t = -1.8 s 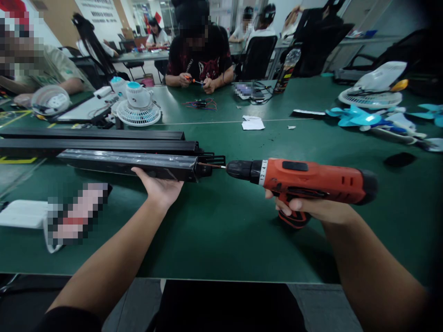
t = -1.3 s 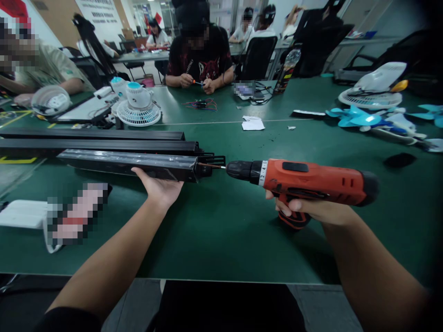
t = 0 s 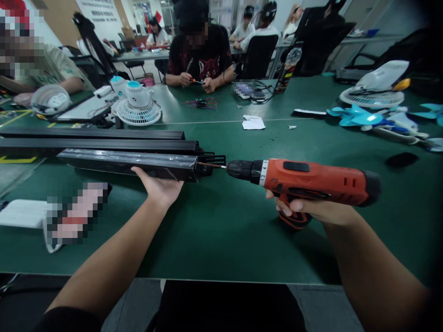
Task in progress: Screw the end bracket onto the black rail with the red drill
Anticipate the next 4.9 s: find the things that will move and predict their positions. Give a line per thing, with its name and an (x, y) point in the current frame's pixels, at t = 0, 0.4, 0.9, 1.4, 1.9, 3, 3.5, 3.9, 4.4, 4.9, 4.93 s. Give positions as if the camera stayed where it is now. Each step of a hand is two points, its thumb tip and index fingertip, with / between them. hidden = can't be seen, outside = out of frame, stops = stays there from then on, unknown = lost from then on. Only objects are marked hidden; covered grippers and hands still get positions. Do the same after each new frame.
right hand: (284, 206)/(268, 194) (284, 206)/(269, 194) (285, 206)/(269, 195) (284, 206)/(268, 194) (283, 205)/(268, 194) (281, 206)/(266, 192) (278, 204)/(276, 202) (282, 212)/(268, 159) (289, 211)/(266, 160) (290, 206)/(271, 189) (290, 207)/(271, 189)

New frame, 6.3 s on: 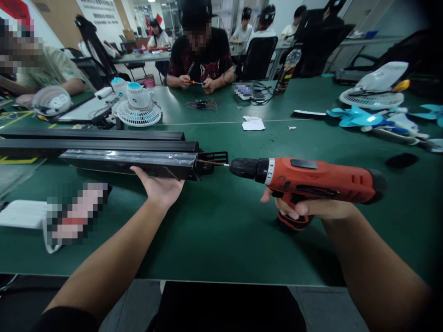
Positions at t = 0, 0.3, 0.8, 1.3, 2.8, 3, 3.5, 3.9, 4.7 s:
right hand: (296, 213)/(266, 198) (297, 214)/(265, 193) (301, 217)/(272, 171) (297, 212)/(271, 198) stops

